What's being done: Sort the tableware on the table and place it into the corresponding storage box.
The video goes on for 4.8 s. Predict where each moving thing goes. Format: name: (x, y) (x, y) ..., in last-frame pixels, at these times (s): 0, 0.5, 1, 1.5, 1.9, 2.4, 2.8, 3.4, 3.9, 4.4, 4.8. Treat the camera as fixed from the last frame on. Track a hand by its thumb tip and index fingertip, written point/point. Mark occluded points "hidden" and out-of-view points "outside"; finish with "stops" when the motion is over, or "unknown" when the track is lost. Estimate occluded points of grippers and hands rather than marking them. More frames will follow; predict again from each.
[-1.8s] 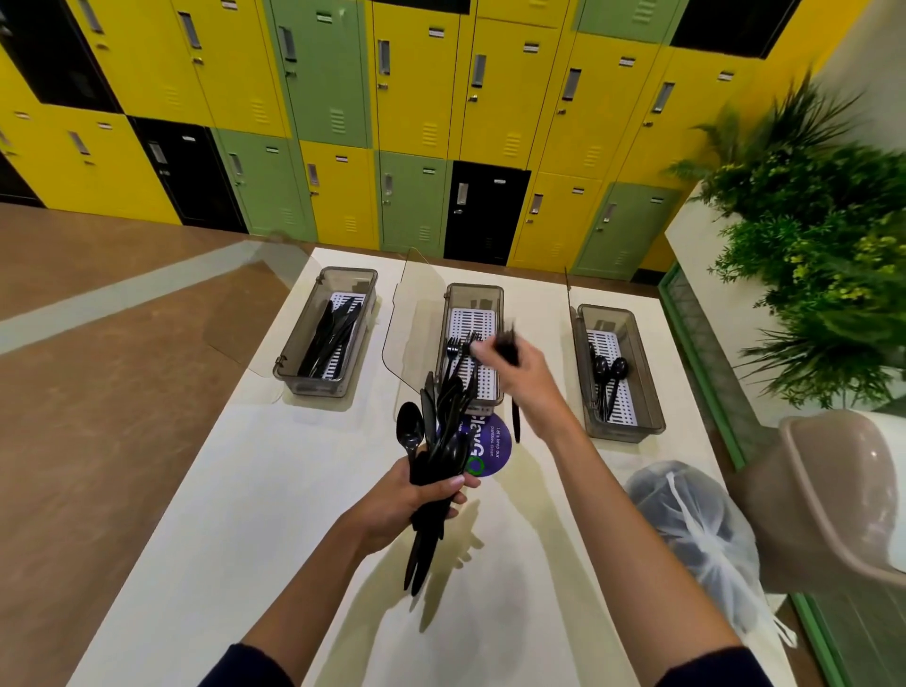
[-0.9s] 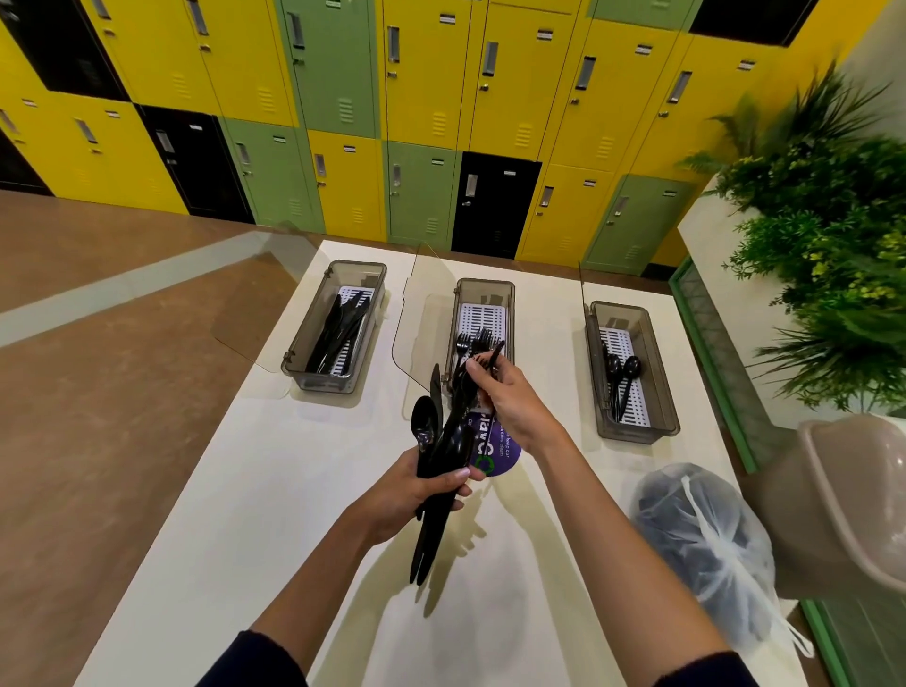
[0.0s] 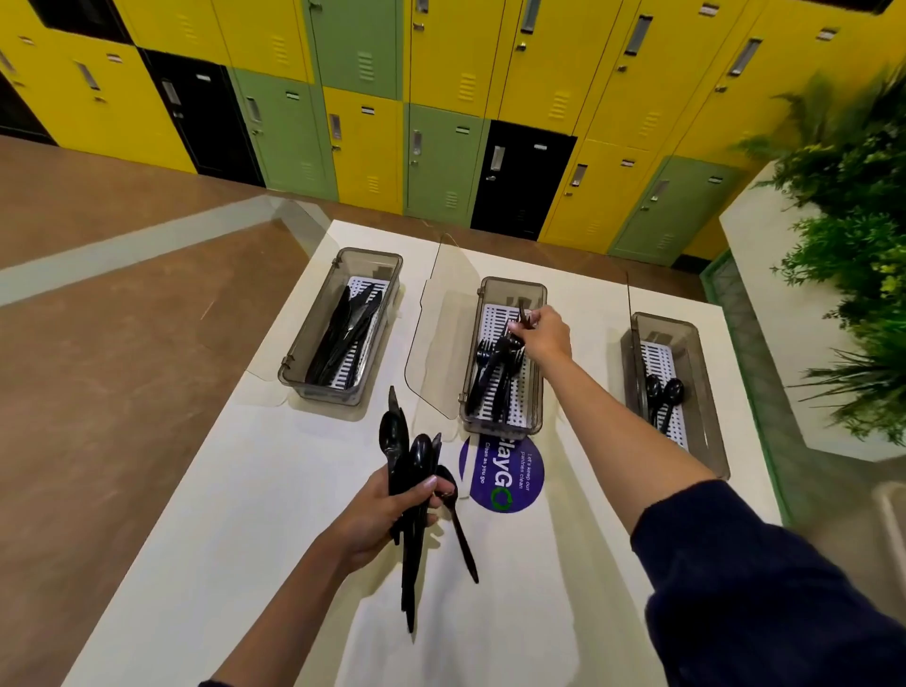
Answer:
bundle of mixed black cutlery: (411, 493) (415, 488) (405, 518) (417, 557) (444, 579) (465, 593) (508, 582) (559, 537) (554, 516) (545, 538) (518, 560)
bunch of black spoons: hidden hidden hidden (507, 477) (546, 475) (566, 504) (596, 487) (727, 429) (660, 403) (666, 413) (666, 413)
left hand: (436, 484)/(445, 486) (440, 475)/(449, 479) (432, 497)/(437, 497) (461, 533)/(460, 518) (496, 561)/(482, 549) (520, 569)/(506, 564) (568, 575)/(550, 559) (606, 520)/(597, 514) (594, 494)/(586, 490) (596, 510)/(574, 506) (560, 529)/(548, 524)
right hand: (510, 320)/(527, 322) (503, 331)/(513, 322) (444, 504)/(460, 477) (472, 473)/(469, 478) (532, 446)/(519, 458) (521, 468)/(522, 488) (553, 465)/(559, 471) (732, 389)/(724, 398) (673, 380)/(674, 379) (625, 453)/(610, 475) (590, 477)/(573, 492)

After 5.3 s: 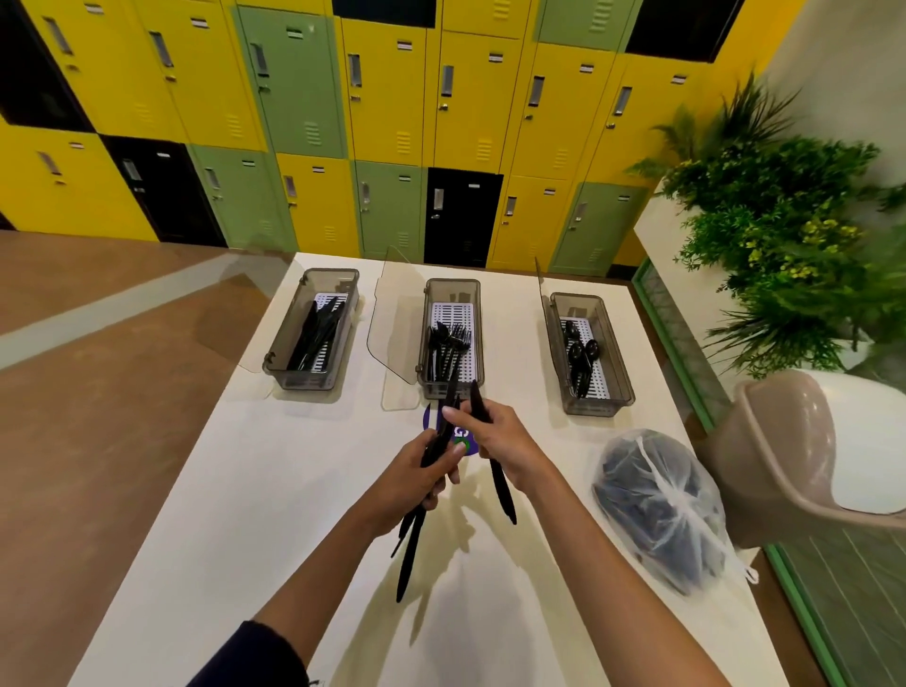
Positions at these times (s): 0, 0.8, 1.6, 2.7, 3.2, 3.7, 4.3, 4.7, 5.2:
bundle of mixed black cutlery: (428, 472) (413, 472) (283, 423) (267, 430) (271, 419) hidden hidden hidden hidden
bunch of black knives: (491, 450) (473, 435) (341, 373) (311, 343) (313, 335) stops
black plastic knife: hidden hidden hidden (290, 445) (306, 386) (317, 328) hidden hidden hidden
black plastic spoon: hidden hidden hidden (261, 421) (269, 419) (273, 414) (344, 359) (514, 344) (595, 351)
left hand: (465, 443)/(460, 454) (430, 431)/(454, 436) (278, 378)/(314, 387) (277, 397)/(290, 386) (281, 380)/(302, 383) (276, 379)/(284, 389) (348, 323)/(340, 326) (491, 322)/(495, 335) (558, 358)/(546, 359)
right hand: (445, 409)/(451, 418) (434, 385)/(431, 393) (303, 338)/(303, 346) (294, 291)/(314, 292) (291, 325)/(291, 334) (317, 284)/(324, 280) (342, 378)/(352, 381) (511, 372)/(514, 370) (594, 365)/(594, 367)

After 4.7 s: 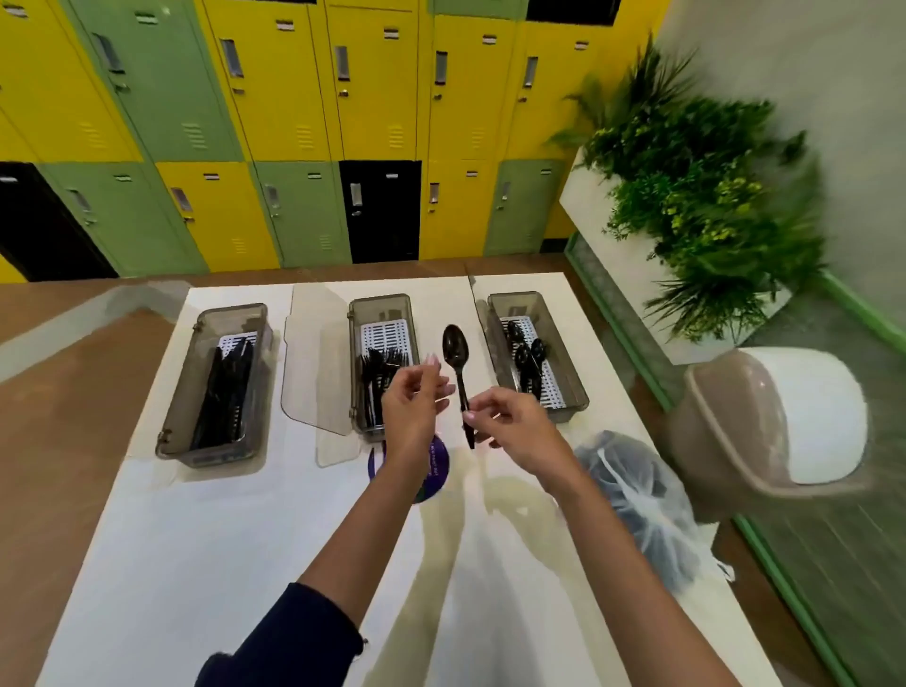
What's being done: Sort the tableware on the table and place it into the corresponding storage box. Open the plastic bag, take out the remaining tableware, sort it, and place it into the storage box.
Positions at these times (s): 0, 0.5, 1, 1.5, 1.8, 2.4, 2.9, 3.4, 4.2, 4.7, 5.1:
translucent plastic bag: (640, 503) (640, 503) (640, 503) (640, 503) (632, 515) (631, 527) (491, 562) (406, 625) (406, 633) (412, 642) (411, 634)
black plastic spoon: (462, 380) (548, 357) (549, 358) (551, 365) (551, 365) (551, 365) hidden hidden hidden hidden hidden
left hand: (432, 358)/(439, 371) (512, 378)/(499, 380) (514, 381)/(505, 384) (602, 419)/(595, 408) (637, 511)/(644, 478) (620, 489)/(625, 485) (471, 535)/(473, 529) (406, 620)/(388, 561) (360, 624)/(347, 632) (429, 643)/(431, 606) (353, 589)/(350, 583)
right hand: (464, 414)/(466, 411) (549, 373)/(550, 374) (532, 381)/(544, 381) (633, 437)/(632, 438) (646, 507)/(655, 505) (653, 506)/(649, 496) (500, 519)/(497, 507) (413, 592)/(407, 580) (432, 615)/(447, 616) (452, 625)/(454, 601) (493, 629)/(492, 593)

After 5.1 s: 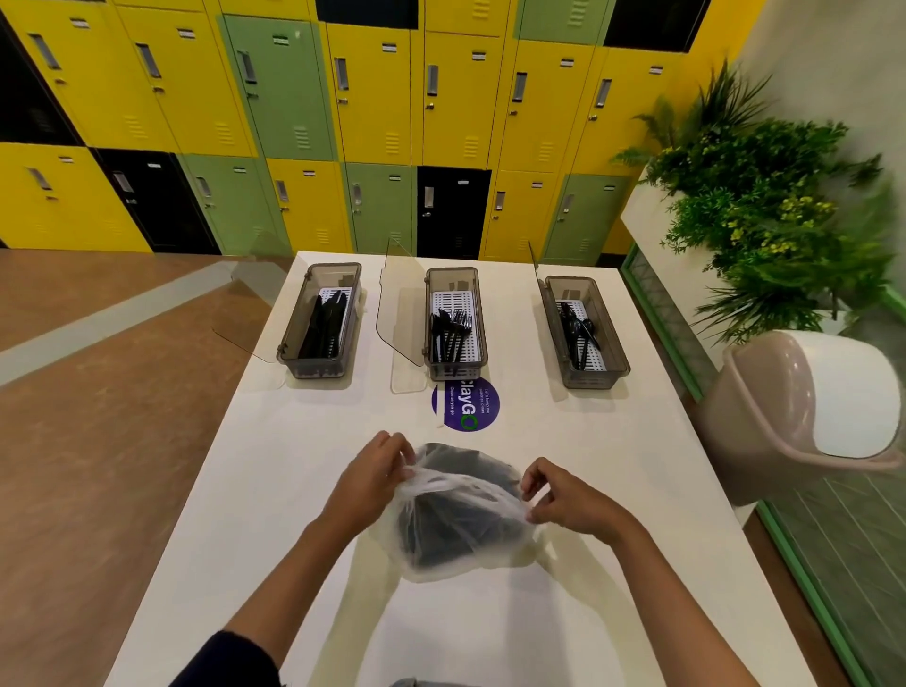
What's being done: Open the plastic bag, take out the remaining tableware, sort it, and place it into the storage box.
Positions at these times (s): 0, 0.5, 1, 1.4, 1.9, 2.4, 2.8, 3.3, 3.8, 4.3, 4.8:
translucent plastic bag: (456, 513) (467, 506) (458, 495) (456, 497) (458, 498) (460, 487) (465, 493) (444, 496) (441, 490) (450, 487) (460, 506)
large bundle of mixed black cutlery: hidden hidden hidden hidden hidden (438, 467) (438, 467) (420, 473) (417, 479) (428, 464) (436, 453)
left hand: (416, 466)/(414, 460) (445, 446)/(439, 459) (447, 456)/(439, 441) (437, 461)/(438, 453) (416, 520)/(411, 454) (378, 493)/(375, 426) (411, 489)/(415, 409) (397, 505)/(410, 421) (399, 497)/(402, 417) (386, 457)/(400, 407) (396, 461)/(424, 400)
right hand: (523, 517)/(525, 492) (503, 435)/(511, 455) (476, 438)/(493, 459) (476, 454)/(498, 480) (494, 510)/(478, 434) (565, 475)/(552, 427) (439, 473)/(423, 465) (447, 498)/(451, 467) (436, 503)/(440, 450) (444, 498)/(447, 467) (431, 504)/(429, 472)

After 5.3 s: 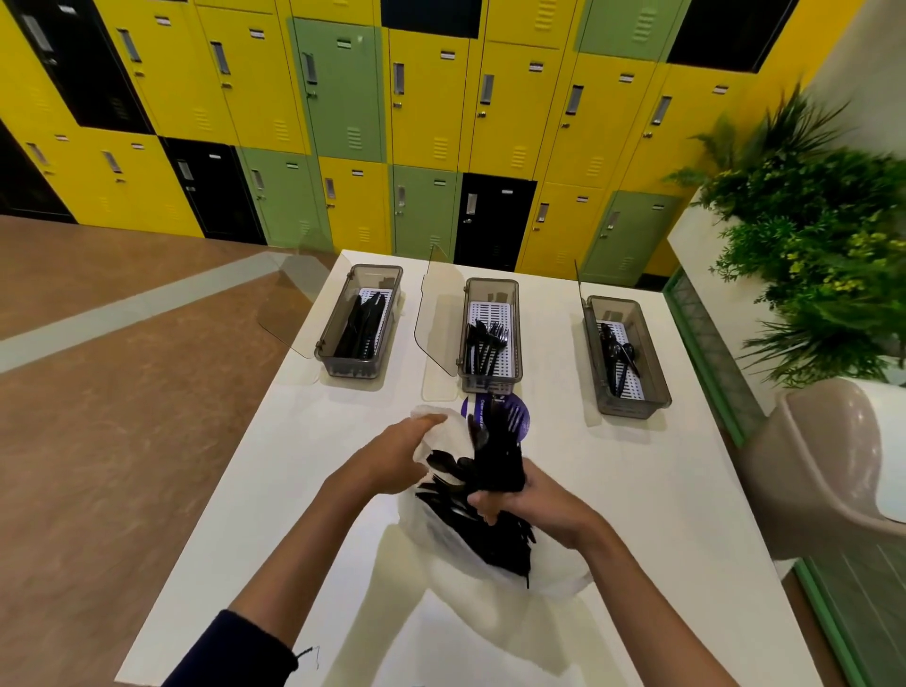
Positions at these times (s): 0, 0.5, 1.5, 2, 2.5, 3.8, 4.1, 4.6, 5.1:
translucent plastic bag: (484, 535) (481, 556) stops
large bundle of mixed black cutlery: (497, 456) (538, 389) (512, 414) (518, 429) (505, 394) (280, 308) (288, 305) (358, 328) (448, 351)
black plastic knife: hidden hidden hidden hidden (525, 393) (370, 309) hidden hidden hidden
bunch of black forks: hidden hidden hidden hidden hidden hidden hidden (397, 320) (521, 338)
left hand: (428, 466)/(447, 414) (473, 397)/(497, 415) (521, 460)/(507, 470) (530, 459)/(534, 469) (517, 413)/(517, 426) (325, 350)/(335, 363) (334, 345)/(341, 360) (393, 357)/(403, 372) (466, 380)/(469, 398)
right hand: (468, 499)/(478, 502) (495, 375)/(494, 401) (503, 416)/(474, 404) (527, 361)/(519, 366) (525, 381)/(516, 406) (378, 274)/(375, 281) (341, 277)/(360, 294) (408, 338)/(407, 343) (505, 316)/(508, 326)

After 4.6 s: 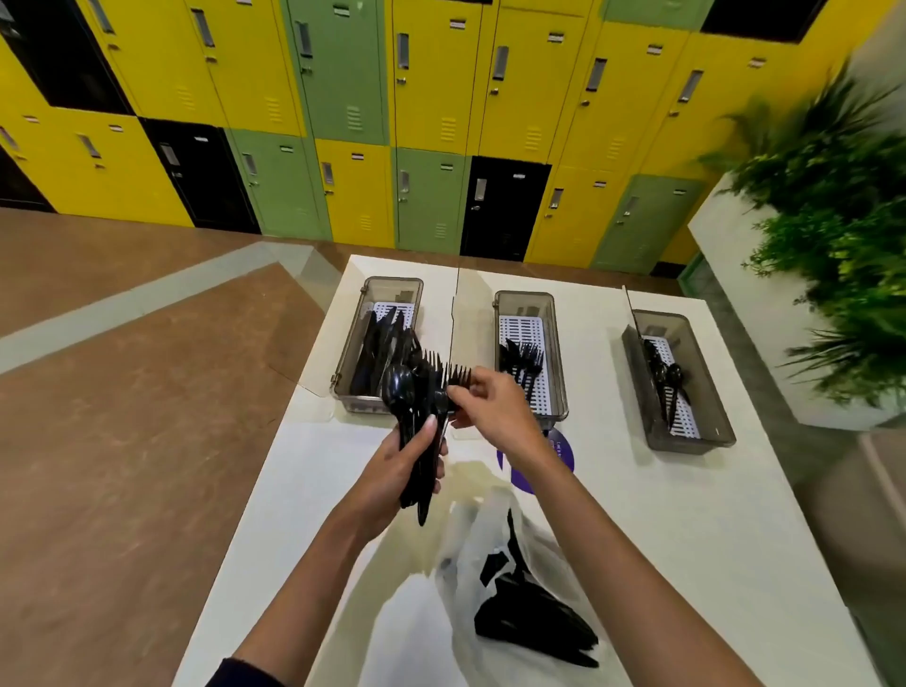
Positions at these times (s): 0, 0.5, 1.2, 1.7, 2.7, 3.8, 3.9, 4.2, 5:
large bundle of mixed black cutlery: (418, 425) (510, 450) (557, 471) (548, 454) (519, 427) (510, 416) (505, 418) (488, 425) (494, 424)
bunch of black forks: (453, 390) (627, 432) (694, 392) (691, 430) (636, 385) (571, 371) stops
black plastic fork: hidden hidden hidden hidden hidden (525, 350) (534, 343) (555, 318) hidden
black plastic fork: hidden hidden hidden hidden hidden hidden hidden (493, 370) (518, 345)
left hand: (439, 419)/(450, 433) (534, 455)/(538, 479) (582, 486)/(576, 515) (574, 463)/(572, 488) (540, 428)/(550, 445) (531, 411)/(548, 424) (527, 412)/(544, 426) (511, 415)/(528, 429) (514, 403)/(535, 422)
right hand: (453, 389)/(450, 392) (575, 370)/(580, 382) (641, 308)/(618, 316) (598, 361)/(602, 388) (591, 329)/(594, 356) (530, 330)/(532, 329) (542, 308)/(542, 310) (580, 280)/(581, 281) (524, 308)/(520, 310)

